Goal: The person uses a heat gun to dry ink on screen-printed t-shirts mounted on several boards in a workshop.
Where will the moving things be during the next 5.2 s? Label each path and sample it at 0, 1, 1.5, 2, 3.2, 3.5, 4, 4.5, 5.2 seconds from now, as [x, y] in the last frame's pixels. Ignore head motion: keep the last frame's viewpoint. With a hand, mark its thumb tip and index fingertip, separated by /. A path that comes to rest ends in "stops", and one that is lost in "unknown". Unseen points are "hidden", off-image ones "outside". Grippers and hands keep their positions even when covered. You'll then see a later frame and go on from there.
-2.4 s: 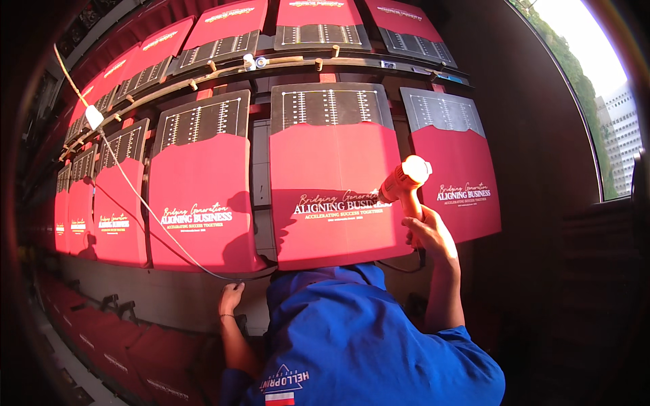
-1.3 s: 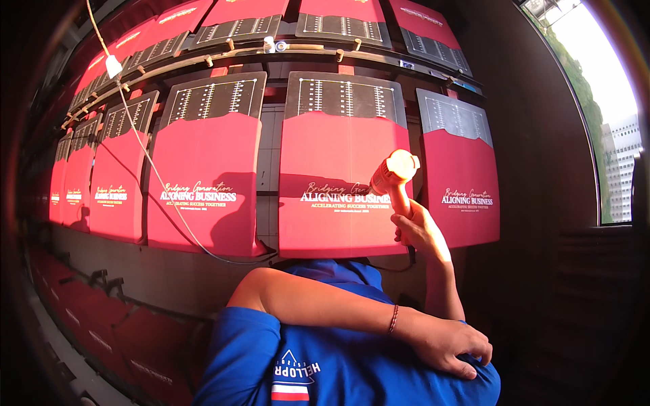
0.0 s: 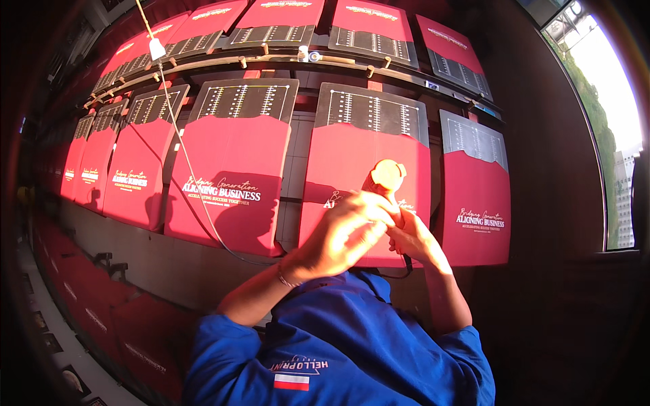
orange heat gun: [385, 183] [355, 178] [344, 180] [369, 184] [381, 201] [396, 205] [422, 210] [408, 209] [241, 169]
power cord with white socket: [182, 144] [173, 147] [175, 145] [178, 144] [177, 145] [175, 143] [175, 141] [146, 154] [109, 158]
left hand: [373, 238]/[378, 236] [194, 208]/[192, 210] [212, 215]/[211, 221] [212, 215]/[210, 219] [212, 215]/[209, 219] [212, 215]/[209, 219] [211, 215]/[207, 218] [167, 225]/[168, 229] [127, 216]/[123, 214]
right hand: [388, 223]/[389, 221] [362, 220]/[364, 218] [346, 221]/[350, 220] [366, 223]/[369, 222] [379, 243]/[381, 241] [392, 245]/[394, 243] [415, 245]/[416, 244] [393, 243]/[394, 240] [231, 204]/[236, 209]

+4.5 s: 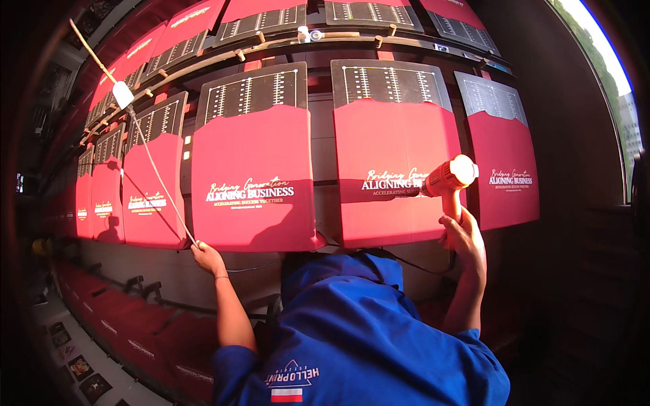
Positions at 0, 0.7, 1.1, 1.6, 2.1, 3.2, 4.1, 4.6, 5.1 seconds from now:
orange heat gun: [452, 180] [272, 169] [258, 164] [239, 169] [228, 165] [202, 176] [188, 174] [190, 190] [205, 186]
power cord with white socket: [157, 175] [119, 188] [141, 182] stops
left hand: [197, 240]/[198, 244] [152, 240]/[147, 240] stops
right hand: [442, 217]/[442, 213] [269, 209]/[275, 212] [254, 204]/[260, 207] [236, 210]/[243, 213] [225, 206]/[233, 208] [205, 212]/[215, 210] [190, 211]/[201, 207] [193, 227]/[203, 223] [208, 228]/[215, 221]

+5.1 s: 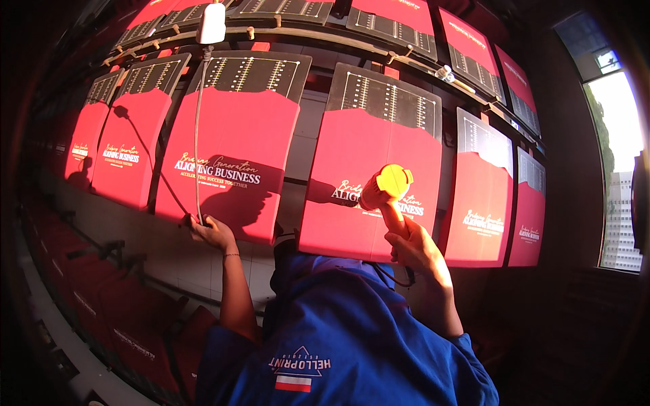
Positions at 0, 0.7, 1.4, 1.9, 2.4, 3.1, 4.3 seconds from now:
orange heat gun: [388, 191] [412, 201] [441, 208] [442, 196] [263, 155] [242, 150] [234, 147]
power cord with white socket: [197, 136] [195, 136] [190, 141] [140, 173] [84, 161] [111, 133] [120, 136]
left hand: [206, 218]/[191, 217] [205, 217]/[190, 216] [199, 220]/[185, 214] [164, 233]/[163, 238] [111, 199]/[113, 202] [109, 188]/[113, 189] [115, 193]/[111, 192]
right hand: [388, 237]/[388, 230] [410, 242]/[410, 237] [436, 245]/[434, 238] [434, 227]/[432, 227] [258, 195]/[262, 198] [227, 189]/[233, 191] [216, 188]/[227, 185]

